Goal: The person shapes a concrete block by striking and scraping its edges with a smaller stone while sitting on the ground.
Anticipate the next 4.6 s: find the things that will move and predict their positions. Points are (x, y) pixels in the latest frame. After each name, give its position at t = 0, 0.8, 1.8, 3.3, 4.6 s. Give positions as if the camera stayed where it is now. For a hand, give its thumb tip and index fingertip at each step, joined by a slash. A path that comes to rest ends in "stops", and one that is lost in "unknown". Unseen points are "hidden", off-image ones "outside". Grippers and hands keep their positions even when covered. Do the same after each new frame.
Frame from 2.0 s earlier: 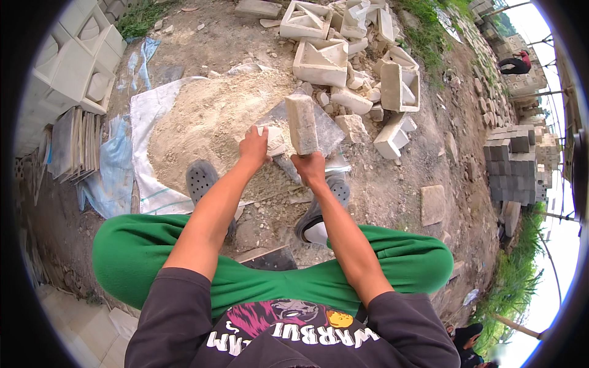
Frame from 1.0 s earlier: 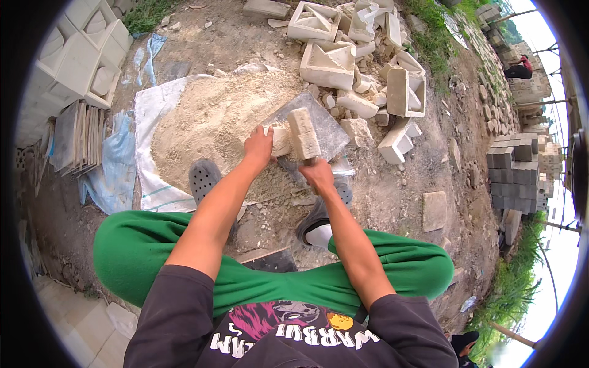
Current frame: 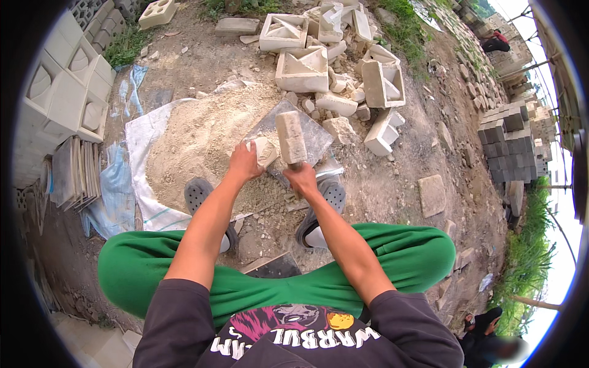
dusty wooden mallet: (291, 139) (300, 123) (297, 124) (299, 128) (292, 121)

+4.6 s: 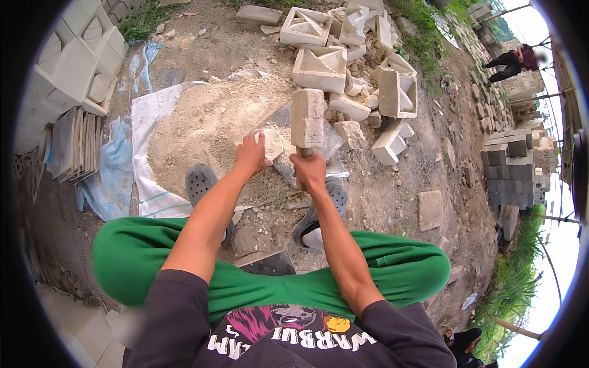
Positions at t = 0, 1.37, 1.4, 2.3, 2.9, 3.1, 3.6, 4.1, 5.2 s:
dusty wooden mallet: (307, 120) (299, 133) (302, 129) (299, 131) (315, 123) (320, 132) (305, 127) (301, 132) (292, 130)
left hand: (270, 164)/(260, 132) (261, 164)/(268, 133) (261, 164)/(268, 133) (261, 156)/(271, 138) (260, 161)/(270, 137) (266, 161)/(276, 136) (262, 160)/(269, 135) (263, 159)/(270, 135) (260, 164)/(265, 137)
right hand: (293, 156)/(296, 164) (294, 169)/(301, 173) (294, 168)/(301, 171) (295, 167)/(300, 170) (298, 157)/(301, 165) (299, 161)/(301, 165) (292, 156)/(297, 155) (291, 165)/(299, 165) (292, 168)/(300, 170)

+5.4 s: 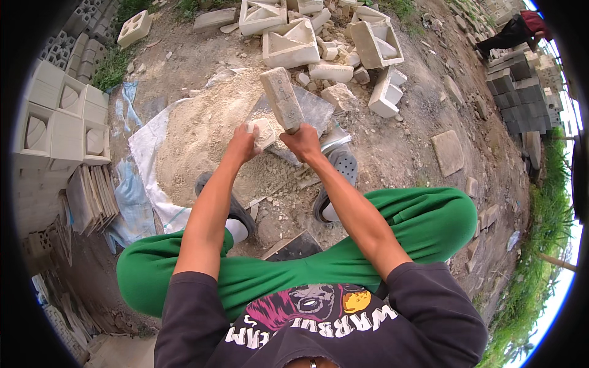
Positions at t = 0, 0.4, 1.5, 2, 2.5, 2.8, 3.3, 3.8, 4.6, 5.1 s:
dusty wooden mallet: (282, 99) (279, 101) (312, 126) (295, 114) (286, 117) (279, 108) (277, 111) (283, 103) (293, 114) (289, 118)
pale concrete block chunk: (263, 132) (264, 131) (258, 147) (271, 140) (260, 141) (260, 142) (262, 141) (262, 141) (265, 136) (261, 136)
left hand: (261, 152)/(258, 126) (260, 152)/(257, 125) (264, 167)/(247, 139) (283, 158)/(261, 134) (264, 162)/(249, 132) (263, 162)/(250, 133) (265, 162)/(250, 133) (264, 160)/(249, 132) (271, 156)/(252, 129) (271, 157)/(248, 129)
right hand: (285, 138)/(292, 139) (284, 140)/(288, 138) (304, 159)/(313, 159) (295, 150)/(300, 152) (288, 151)/(295, 147) (285, 146)/(291, 148) (289, 147)/(296, 146) (288, 142)/(296, 145) (301, 146)/(309, 148) (299, 154)/(305, 156)

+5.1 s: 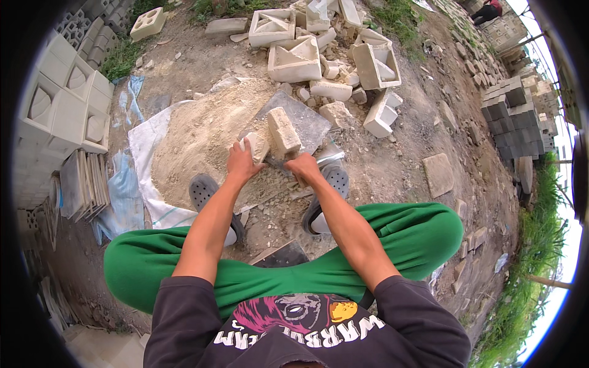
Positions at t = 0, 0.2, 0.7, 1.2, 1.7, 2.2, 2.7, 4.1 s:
dusty wooden mallet: (283, 132) (281, 135) (282, 140) (288, 141) (288, 142) (289, 143) (289, 136) (274, 122)
pale concrete block chunk: (256, 146) (254, 147) (255, 146) (241, 135) (243, 118) (253, 113) (256, 129) (254, 140)
left hand: (263, 168)/(244, 138) (260, 167)/(243, 139) (260, 168)/(242, 139) (248, 156)/(234, 125) (252, 136)/(234, 113) (254, 132)/(251, 107) (265, 146)/(252, 123) (266, 155)/(245, 134)
right hand: (290, 166)/(296, 169) (283, 168)/(292, 167) (286, 170)/(295, 173) (291, 173)/(297, 178) (288, 176)/(293, 178) (287, 176)/(292, 178) (288, 169)/(293, 173) (282, 155)/(289, 159)

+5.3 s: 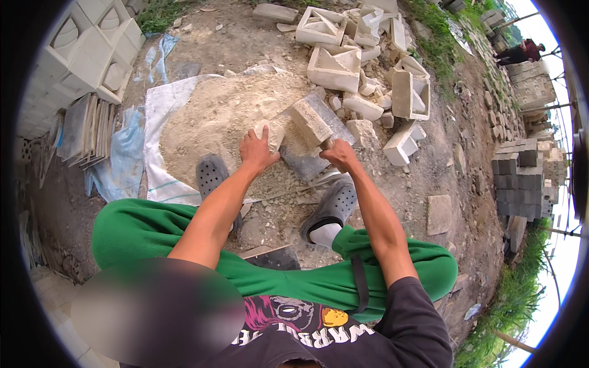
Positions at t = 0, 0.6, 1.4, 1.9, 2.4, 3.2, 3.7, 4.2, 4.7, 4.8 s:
dusty wooden mallet: (311, 122) (307, 124) (291, 122) (297, 126) (296, 129) (300, 133) (298, 142) (297, 143) (328, 135) (335, 125)
right hand: (325, 154)/(332, 156) (326, 151)/(331, 149) (293, 156)/(300, 158) (298, 156)/(306, 158) (300, 164)/(309, 164) (297, 166)/(305, 165) (298, 169)/(307, 170) (300, 174)/(308, 177) (317, 167)/(325, 171) (320, 159)/(325, 164)

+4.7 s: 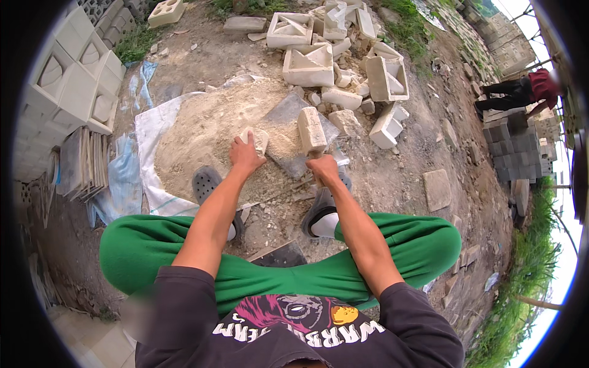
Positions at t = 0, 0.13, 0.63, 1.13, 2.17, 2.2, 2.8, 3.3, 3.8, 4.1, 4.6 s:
dusty wooden mallet: (312, 131) (317, 120) (314, 119) (293, 132) (328, 136) (322, 137) (330, 137) (336, 140) (339, 130) (333, 113) (311, 139)
pale concrete block chunk: (256, 141) (256, 141) (257, 140) (257, 138) (256, 150) (250, 154) (264, 188) stops
gray square slab: (296, 134) (296, 134) (296, 134) (296, 134) (296, 134) (296, 134) (296, 134) (289, 133) (284, 128) (255, 118) (216, 117)
right hand: (307, 163)/(316, 166) (308, 155)/(315, 159) (308, 154)/(313, 156) (290, 164)/(296, 164) (312, 166)/(316, 171) (311, 166)/(315, 171) (314, 166)/(318, 171) (320, 160)/(321, 162) (327, 153)/(329, 155) (318, 137)/(319, 140) (302, 161)/(303, 163)

